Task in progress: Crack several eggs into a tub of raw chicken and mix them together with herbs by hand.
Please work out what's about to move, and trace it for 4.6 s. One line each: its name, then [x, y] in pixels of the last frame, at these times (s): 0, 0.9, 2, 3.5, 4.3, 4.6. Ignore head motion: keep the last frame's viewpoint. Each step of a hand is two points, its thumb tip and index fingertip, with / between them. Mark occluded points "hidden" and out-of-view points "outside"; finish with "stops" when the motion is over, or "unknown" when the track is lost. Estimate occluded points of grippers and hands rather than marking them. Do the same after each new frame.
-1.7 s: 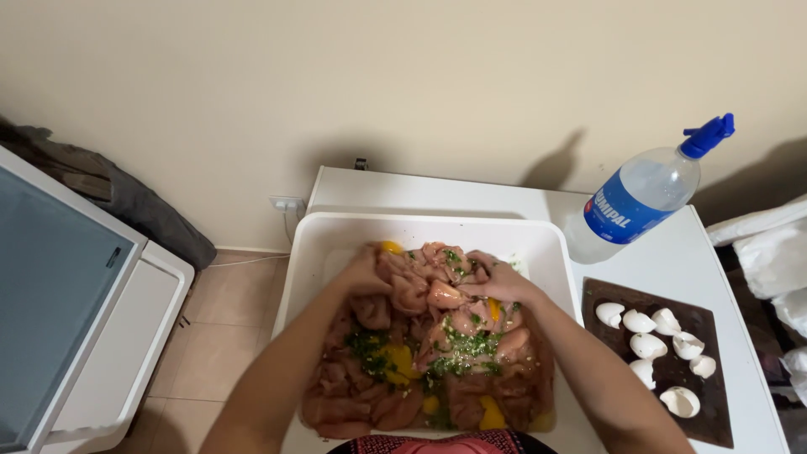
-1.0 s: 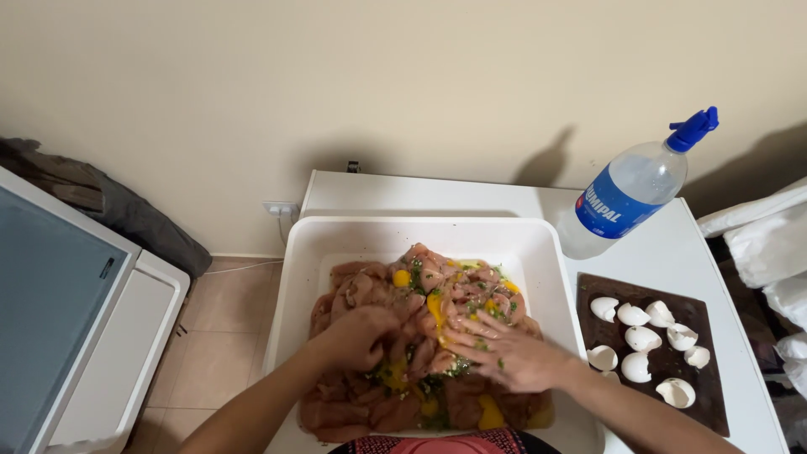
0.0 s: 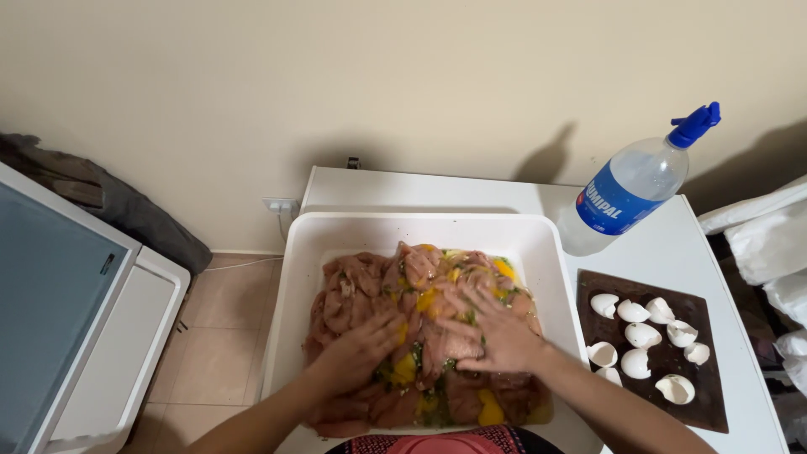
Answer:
left hand: [383, 352]/[402, 326] [399, 341]/[420, 311] [386, 348]/[412, 319] [371, 428]/[373, 334] [417, 348]/[409, 312] [350, 435]/[375, 340]
right hand: [453, 364]/[434, 315] [484, 340]/[485, 287] [493, 347]/[461, 292] [506, 420]/[498, 337] [471, 366]/[484, 333] [512, 433]/[505, 361]

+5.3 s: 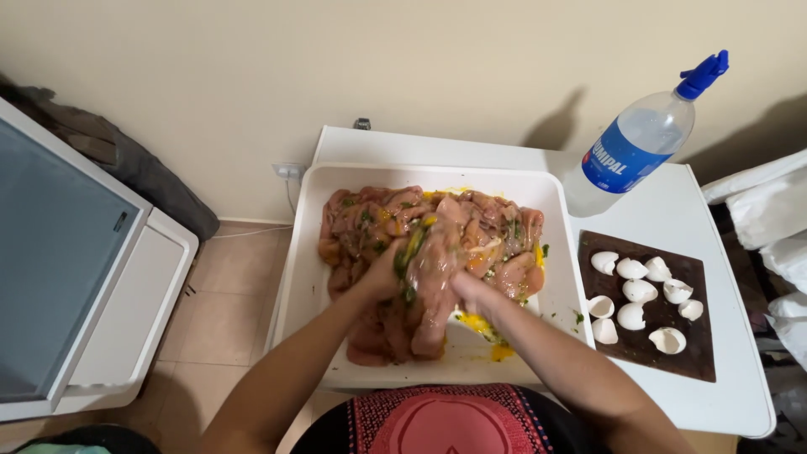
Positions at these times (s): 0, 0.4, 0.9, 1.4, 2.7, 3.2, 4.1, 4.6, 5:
raw chicken pieces with egg and herbs: [426, 267] [428, 271] [427, 283] [425, 273] [428, 287] [427, 293] stops
left hand: [418, 273]/[412, 241] [395, 259]/[393, 211] [379, 360]/[369, 295] [450, 278]/[457, 232] [367, 304]/[378, 295] [374, 357]/[363, 270] [367, 272]/[371, 247] [383, 224]/[372, 209] [403, 250]/[411, 242]
right hand: [431, 272]/[429, 276] [464, 262]/[465, 251] [474, 349]/[497, 305] [456, 247]/[436, 259] [525, 291]/[517, 284] [559, 338]/[554, 330] [475, 269]/[472, 262] [488, 218]/[469, 228] [443, 236]/[444, 237]

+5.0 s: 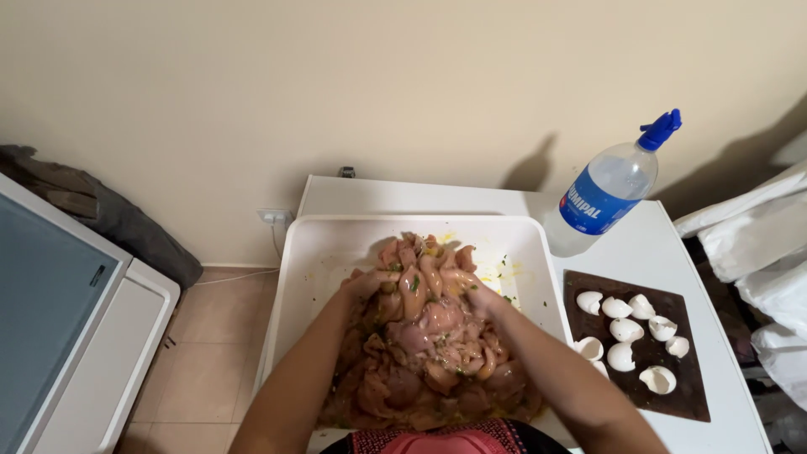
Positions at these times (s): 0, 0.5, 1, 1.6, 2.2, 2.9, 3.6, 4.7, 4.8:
left hand: [401, 286]/[408, 277] [353, 376]/[383, 343] [376, 300]/[371, 286] [412, 334]/[420, 307] [414, 388]/[424, 315] [382, 291]/[366, 287] [355, 371]/[359, 291] [353, 321]/[350, 259] [355, 304]/[348, 246]
right hand: [441, 271]/[440, 271] [503, 381]/[469, 349] [479, 287]/[470, 283] [433, 317]/[448, 282] [441, 364]/[423, 292] [485, 368]/[464, 327] [457, 313]/[485, 311] [479, 326]/[461, 302] [477, 294]/[473, 284]

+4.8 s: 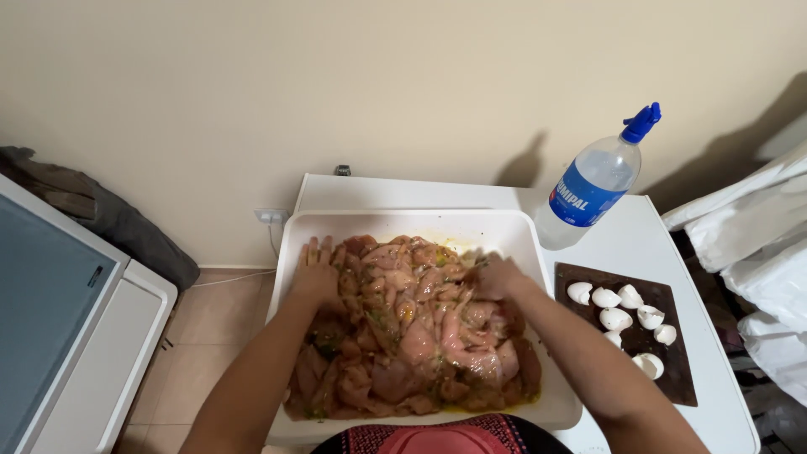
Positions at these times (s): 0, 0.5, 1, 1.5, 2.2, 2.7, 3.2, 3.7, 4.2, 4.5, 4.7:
raw chicken pieces with egg and herbs: [410, 329] [414, 331] [414, 328] [414, 331] [414, 327] [413, 320] [420, 320] [416, 321] [413, 312] stops
left hand: [349, 302]/[342, 246] [354, 336]/[347, 295] [404, 329]/[408, 319] [371, 339]/[374, 296] [386, 387]/[380, 374] [416, 314]/[417, 319] [358, 346]/[340, 296] [377, 406]/[370, 344] [382, 299]/[393, 300] [382, 283]/[362, 247] [394, 309]/[386, 265]
right hand: [469, 290]/[465, 282] [501, 318]/[508, 304] [434, 281]/[417, 302] [468, 318]/[464, 299] [451, 381]/[450, 377] [435, 287]/[429, 293] [478, 340]/[499, 296] [458, 398]/[481, 357] [410, 306]/[406, 306] [408, 281]/[405, 287] [395, 304]/[418, 252]

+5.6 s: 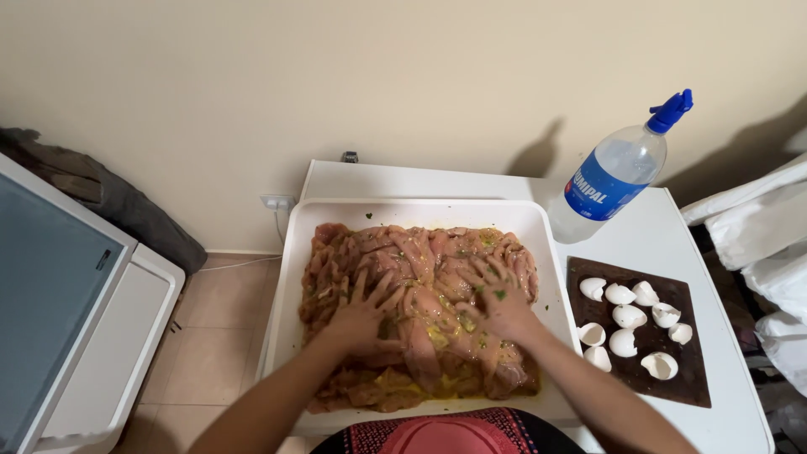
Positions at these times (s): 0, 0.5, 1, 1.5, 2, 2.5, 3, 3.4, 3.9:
raw chicken pieces with egg and herbs: [420, 317] [423, 324] [420, 319] [421, 313] [422, 320] [419, 323] [420, 327] [414, 326] [423, 352]
left hand: [400, 356]/[410, 293] [404, 373]/[407, 341] [402, 353]/[411, 282] [384, 305]/[376, 220] [402, 326]/[370, 255] [396, 364]/[390, 318] [330, 232]/[336, 234] [394, 233]/[417, 265] [385, 350]/[411, 345]
right hand: [458, 307]/[467, 281] [492, 369]/[459, 343] [434, 295]/[416, 293] [439, 278]/[441, 228] [447, 276]/[482, 244] [444, 340]/[444, 319] [487, 245]/[482, 254] [435, 237]/[421, 260] [450, 360]/[455, 355]

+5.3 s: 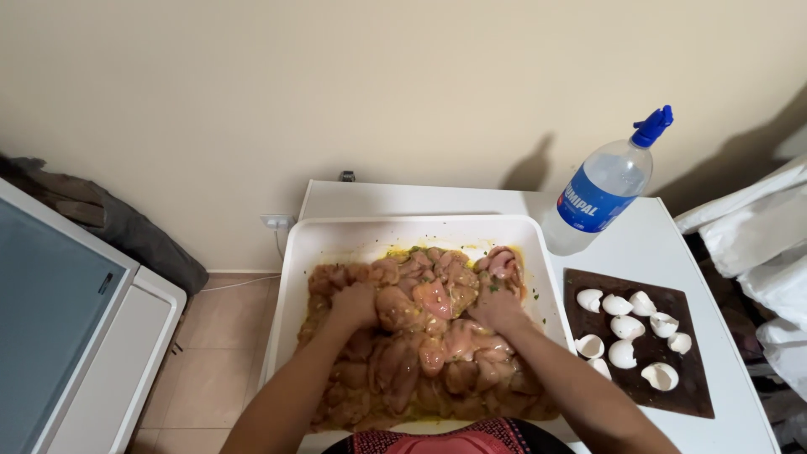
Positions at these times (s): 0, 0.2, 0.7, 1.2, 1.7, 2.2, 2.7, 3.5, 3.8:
raw chicken pieces with egg and herbs: [425, 338] [421, 337] [422, 338] [420, 334] [416, 334] [415, 333] [423, 331] [409, 320] [411, 319]
left hand: [385, 317]/[371, 299] [420, 345]/[395, 293] [421, 325]/[418, 283] [413, 373]/[410, 340] [375, 300]/[399, 308] [370, 315]/[345, 276] [385, 423]/[411, 350] [400, 369]/[414, 354] [433, 391]/[465, 370]
right hand: [467, 308]/[484, 277] [453, 342]/[459, 333] [462, 366]/[440, 342] [424, 301]/[449, 295] [450, 294]/[418, 302] [422, 331]/[425, 294] [465, 337]/[469, 287] [451, 310]/[442, 294] [468, 329]/[453, 291]

